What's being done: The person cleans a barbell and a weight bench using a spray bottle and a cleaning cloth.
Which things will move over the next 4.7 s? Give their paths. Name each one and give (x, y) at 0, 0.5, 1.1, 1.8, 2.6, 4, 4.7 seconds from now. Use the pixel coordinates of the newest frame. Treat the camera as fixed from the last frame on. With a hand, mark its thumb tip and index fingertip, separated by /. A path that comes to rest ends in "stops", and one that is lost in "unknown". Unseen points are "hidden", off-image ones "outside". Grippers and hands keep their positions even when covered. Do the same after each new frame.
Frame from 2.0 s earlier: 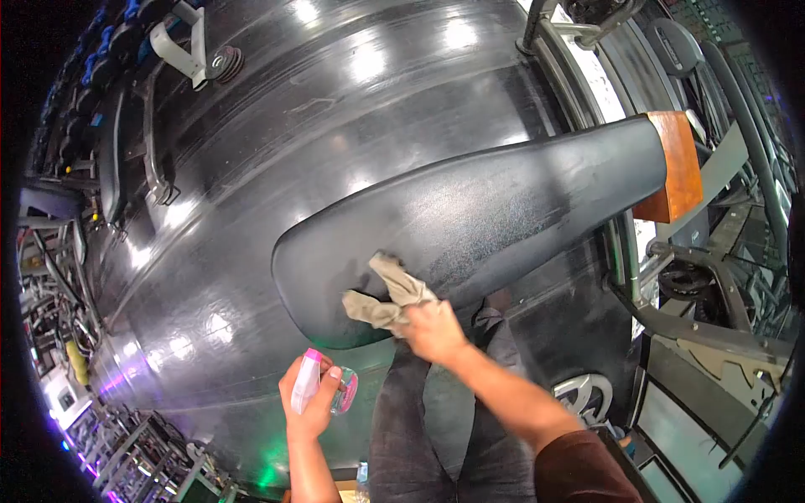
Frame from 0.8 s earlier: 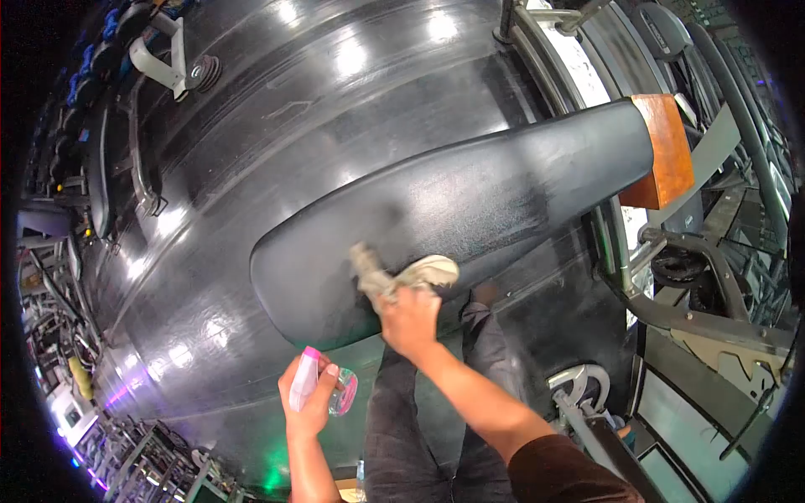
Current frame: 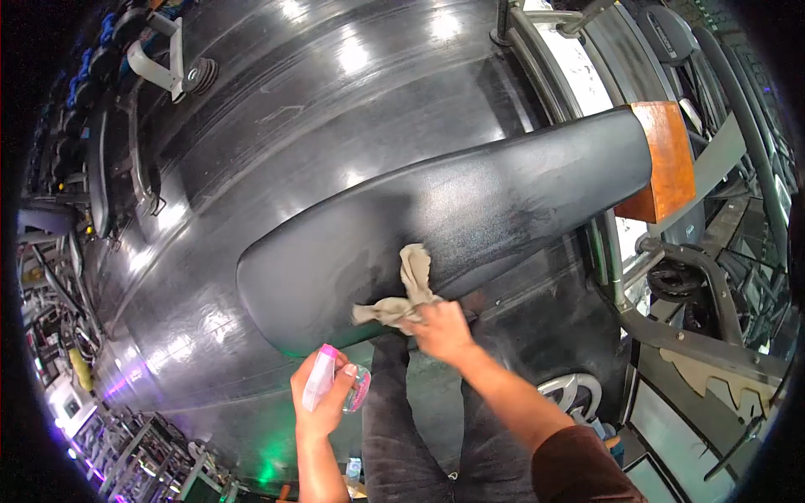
clear spray bottle with pink nozzle: (332, 381) (396, 357) (383, 348) (310, 351) (319, 245) (561, 211) (413, 332)
beige cleaning cloth: (405, 294) (598, 172) (434, 200) (342, 272) (407, 233) (620, 144) (589, 124)
left hand: (353, 368)/(344, 366) (430, 344)/(416, 347) (404, 325)/(398, 330) (333, 334)/(325, 344) (348, 233)/(344, 236) (575, 207)/(567, 205) (407, 317)/(401, 321)
right hand: (418, 329)/(408, 324) (600, 188)/(606, 181) (477, 221)/(472, 220) (369, 293)/(368, 288) (439, 241)/(435, 242) (621, 161)/(624, 152) (600, 154)/(601, 148)

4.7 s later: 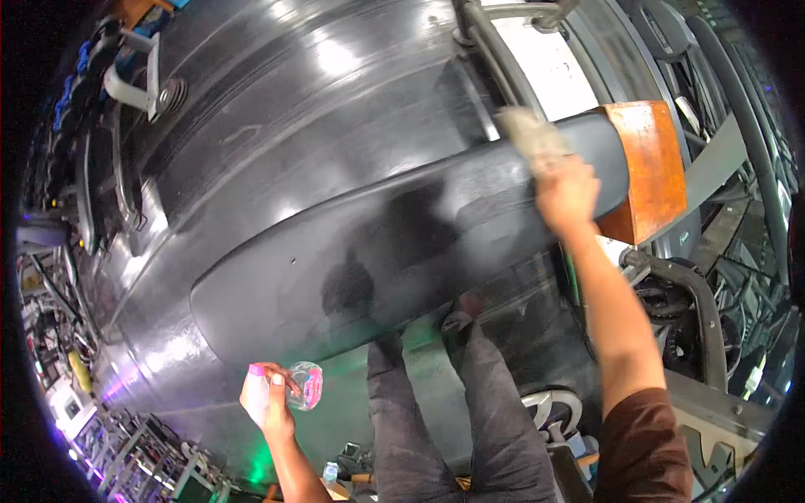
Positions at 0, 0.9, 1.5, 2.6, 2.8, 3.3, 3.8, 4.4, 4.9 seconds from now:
clear spray bottle with pink nozzle: (284, 389) (213, 417) (504, 325) (451, 207) (452, 203) (451, 205) (447, 211) (466, 208) (501, 223)
beige cleaning cloth: (532, 138) (529, 163) (511, 354) (617, 157) (517, 190) (534, 163) (617, 145) (624, 141) (618, 167)
left hand: (276, 376)/(277, 376) (215, 410)/(218, 409) (534, 323)/(512, 318) (471, 198)/(465, 197) (472, 196)/(466, 195) (470, 194)/(465, 196) (465, 201)/(462, 201) (486, 206)/(480, 200) (515, 225)/(509, 217)
right hand: (544, 177)/(548, 168) (509, 190)/(524, 177) (512, 361)/(513, 351) (596, 162)/(604, 166) (527, 221)/(520, 206) (523, 203)/(519, 173) (598, 146)/(615, 153) (602, 142)/(609, 140) (599, 180)/(611, 170)

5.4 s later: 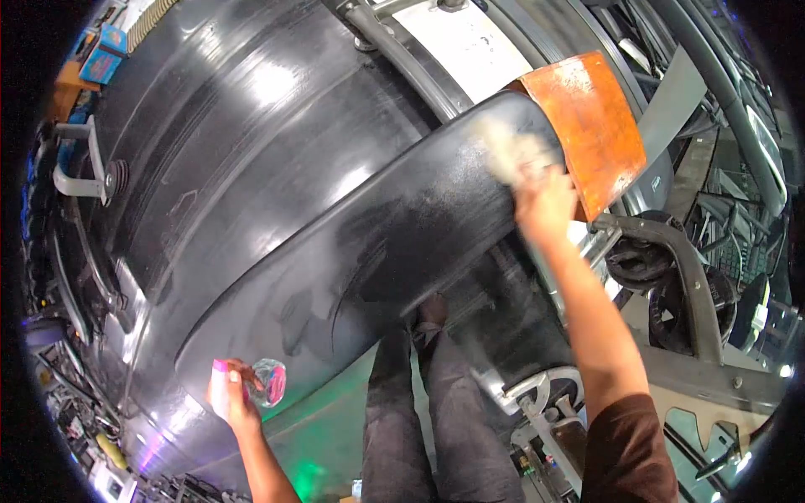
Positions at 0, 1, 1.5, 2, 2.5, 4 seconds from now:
clear spray bottle with pink nozzle: (249, 385) (227, 436) (218, 437) (231, 425) (278, 443) (360, 436)
beige cleaning cloth: (509, 151) (413, 248) (479, 194) (334, 375) (539, 172) (445, 388)
left hand: (232, 372)/(240, 368) (207, 433)/(215, 424) (205, 435)/(212, 429) (214, 427)/(217, 415) (281, 437)/(283, 435) (385, 435)/(377, 431)
right hand: (526, 188)/(526, 175) (387, 274)/(405, 259) (497, 232)/(491, 218) (359, 384)/(351, 380) (515, 196)/(531, 186) (460, 367)/(455, 361)

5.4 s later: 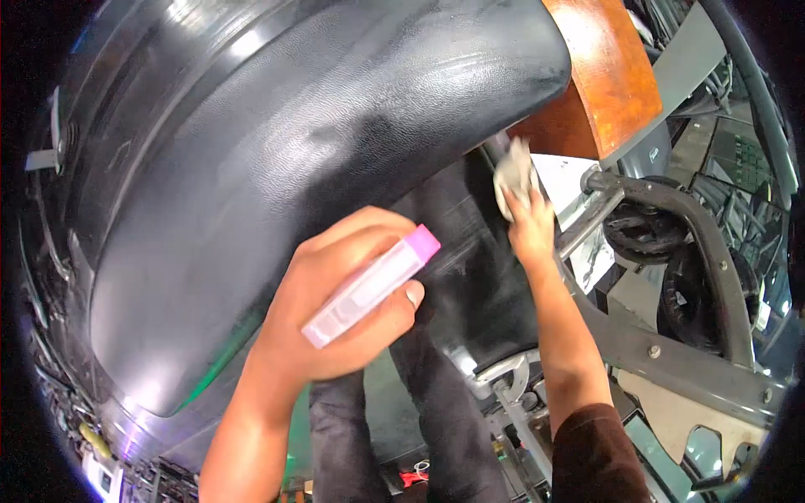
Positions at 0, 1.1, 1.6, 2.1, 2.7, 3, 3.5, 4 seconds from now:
clear spray bottle with pink nozzle: (371, 288) (377, 222) stops
beige cleaning cloth: (514, 176) (519, 154) (533, 233) (548, 228) (528, 199) (510, 269) (557, 236) (526, 168)
left hand: (410, 294)/(415, 265) (387, 234)/(378, 210) (385, 232)/(379, 204) (385, 230)/(376, 206) (390, 229)/(384, 205) stops
right hand: (523, 219)/(507, 189) (516, 165)/(530, 147) (523, 252)/(522, 229) (536, 258)/(528, 246) (528, 226)/(519, 189) (512, 286)/(519, 258) (554, 251)/(561, 234) (535, 199)/(536, 180)

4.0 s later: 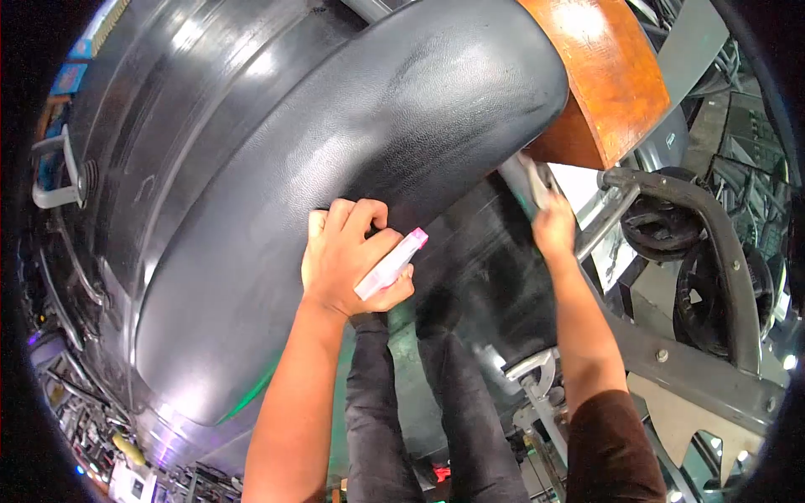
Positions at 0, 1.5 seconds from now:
beige cleaning cloth: (535, 182) (534, 212)
right hand: (545, 212)/(545, 193) (527, 256)/(529, 245)

